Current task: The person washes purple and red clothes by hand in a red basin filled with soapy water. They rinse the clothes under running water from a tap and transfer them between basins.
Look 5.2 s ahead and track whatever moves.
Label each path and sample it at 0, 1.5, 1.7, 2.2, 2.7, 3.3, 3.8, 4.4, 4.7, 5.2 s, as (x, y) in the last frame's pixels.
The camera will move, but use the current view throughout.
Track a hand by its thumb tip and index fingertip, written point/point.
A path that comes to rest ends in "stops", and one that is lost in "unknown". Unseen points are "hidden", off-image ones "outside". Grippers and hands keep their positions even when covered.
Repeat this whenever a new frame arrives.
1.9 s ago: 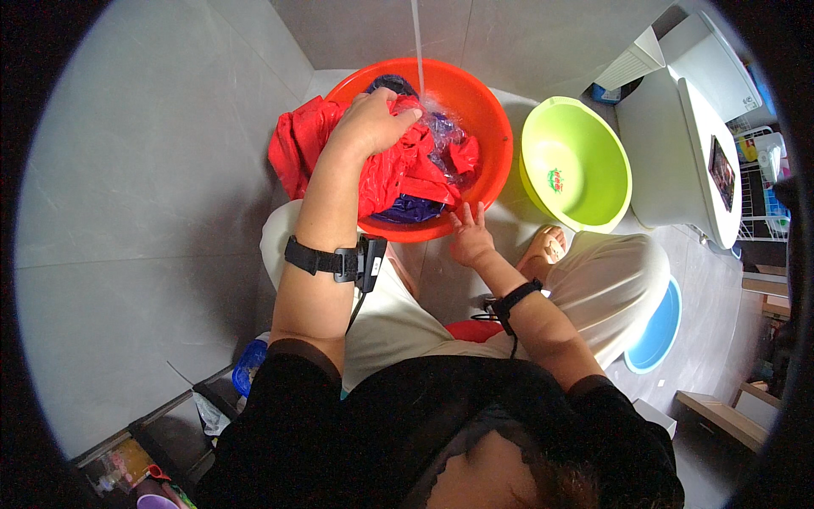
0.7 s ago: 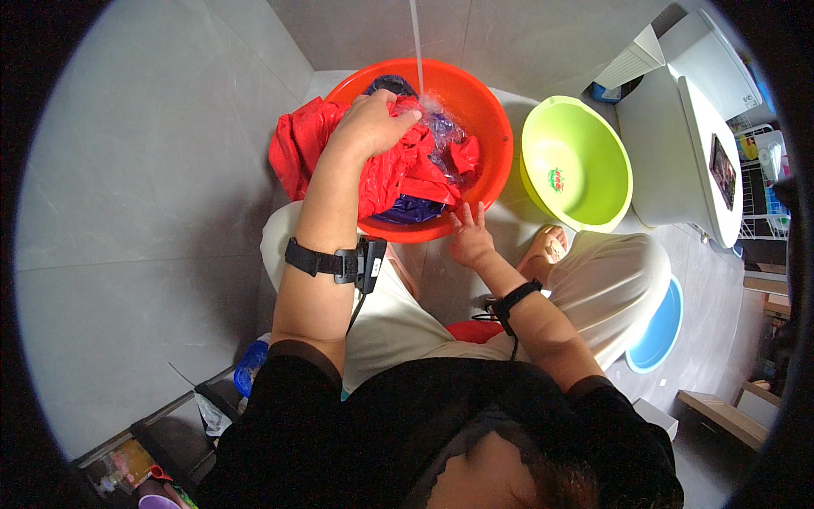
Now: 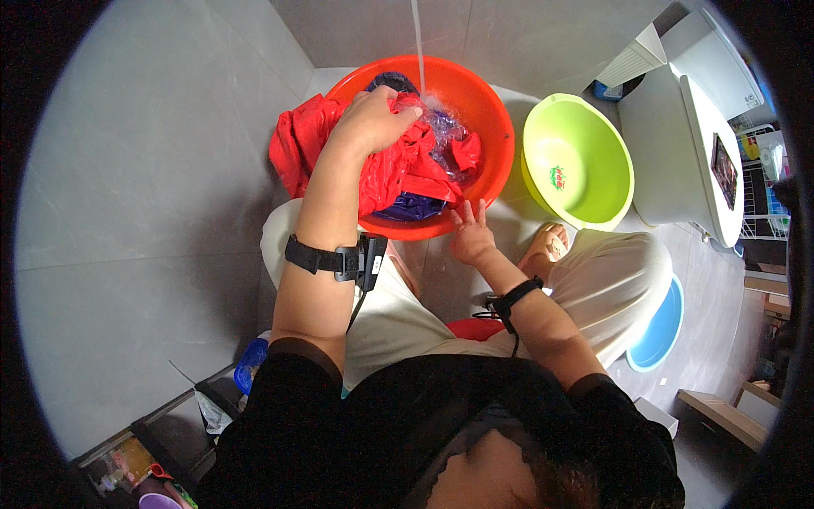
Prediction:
purple raincoat: (412, 206) (412, 206) (412, 206) (412, 206) (412, 206) (412, 206) (412, 206) (412, 206) (412, 206) (426, 104)
red raincoat: (383, 163) (383, 163) (382, 162) (382, 163) (378, 164) (324, 142) (310, 142) (318, 148) (364, 140) (394, 162)
left hand: (419, 111)/(390, 95) (418, 109)/(391, 94) (419, 109)/(391, 95) (418, 110)/(390, 93) (417, 106)/(388, 93) (432, 109)/(406, 88) (414, 109)/(389, 92) (406, 106)/(379, 95) (396, 142)/(353, 111) (426, 168)/(390, 166)
right hand: (453, 243)/(455, 211) (455, 240)/(455, 210) (455, 239)/(455, 210) (457, 241)/(455, 211) (459, 241)/(456, 217) (480, 15)/outside unknown

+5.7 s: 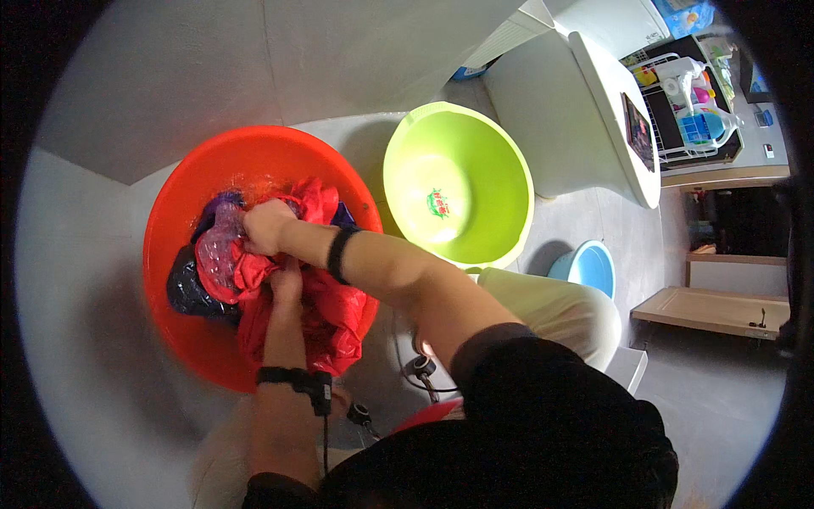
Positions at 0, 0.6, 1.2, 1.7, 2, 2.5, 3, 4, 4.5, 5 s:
purple raincoat: (216, 229) (244, 241) (245, 227) (240, 227) (232, 216) (243, 218) (237, 212) (258, 243) (240, 226) (253, 244)
red raincoat: (293, 280) (304, 302) (313, 296) (299, 301) stops
left hand: (295, 248)/(276, 254) (287, 285)/(262, 272) (312, 295)/(277, 273) (254, 250)/(259, 252) (160, 237)/(141, 237) (274, 249)/(255, 229) (248, 230)/(237, 218) (270, 271)/(268, 251) (226, 205)/(215, 208) (270, 268)/(268, 257)
right hand: (251, 248)/(253, 227) (310, 348)/(294, 323) (280, 236)/(276, 201) (284, 214)/(294, 196) (276, 204)/(263, 173) (283, 251)/(266, 224) (253, 226)/(246, 210) (283, 257)/(279, 246) (239, 194)/(239, 174) (280, 247)/(274, 237)

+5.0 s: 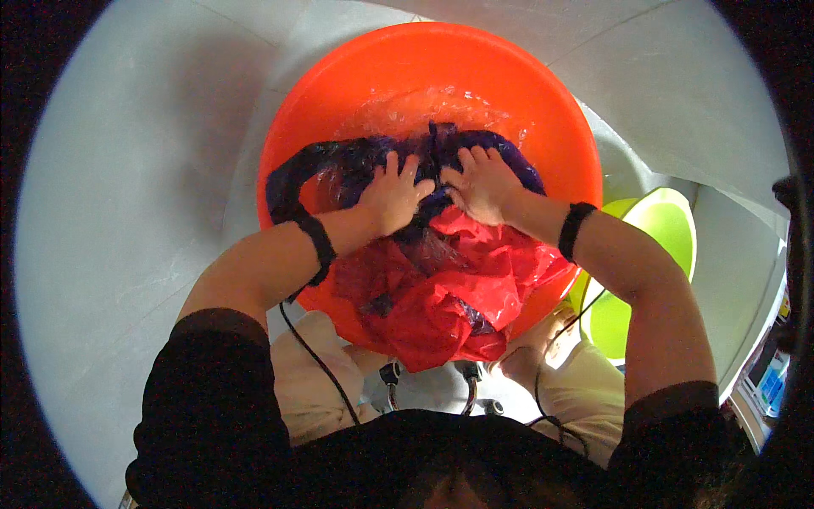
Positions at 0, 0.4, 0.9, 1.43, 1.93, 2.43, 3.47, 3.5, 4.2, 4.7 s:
purple raincoat: (420, 163) (400, 136) (456, 159) (423, 177) (425, 143) (428, 140) (438, 150) (432, 155) (405, 138) (412, 144)
left hand: (418, 199)/(422, 184) (398, 125)/(395, 100) (431, 68)/(418, 36) (386, 161)/(376, 73) (427, 174)/(413, 129) (419, 173)/(412, 128) (354, 131)/(338, 39) (358, 138)/(350, 40) (415, 175)/(402, 127) (435, 186)/(441, 133)
right hand: (453, 194)/(450, 175) (438, 116)/(441, 97) (558, 177)/(560, 125) (479, 190)/(482, 122) (434, 177)/(436, 125) (442, 171)/(455, 121) (554, 139)/(592, 57) (527, 146)/(563, 69) (464, 152)/(460, 117) (489, 208)/(471, 167)

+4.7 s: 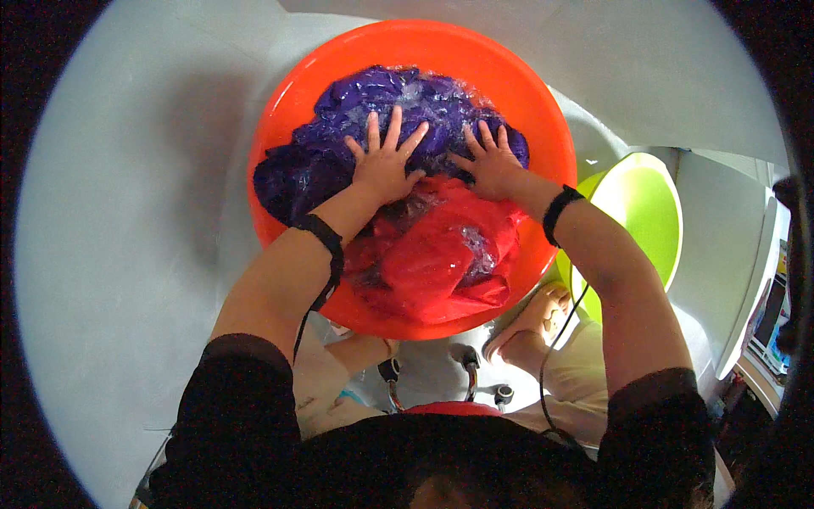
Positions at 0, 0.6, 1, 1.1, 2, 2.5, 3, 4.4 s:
purple raincoat: (394, 134) (390, 125) (408, 61) (394, 47) (375, 87) (421, 231) (444, 28) (447, 30)
left hand: (418, 171)/(419, 121) (393, 133)/(397, 120) outside unknown
right hand: (470, 188)/(450, 152) (494, 169)/(493, 135) (606, 0)/outside unknown

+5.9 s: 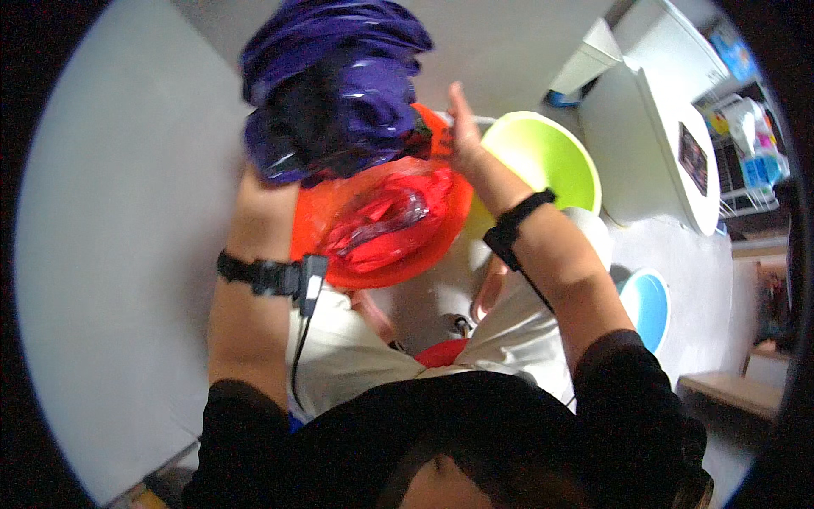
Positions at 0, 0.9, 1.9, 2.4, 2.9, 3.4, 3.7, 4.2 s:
purple raincoat: (333, 92) (378, 120) (427, 111) (552, 163) (539, 196) (511, 188) stops
red raincoat: (388, 219) (388, 219) (388, 219) (388, 219) (388, 219) (363, 225) (333, 176) (360, 202)
right hand: (452, 83)/(413, 104) (414, 89)/(408, 90) (497, 66)/(498, 57) (567, 144)/(575, 135) (489, 170)/(504, 152) (379, 213)/(387, 190) (348, 89)/(346, 73) (368, 182)/(357, 150)

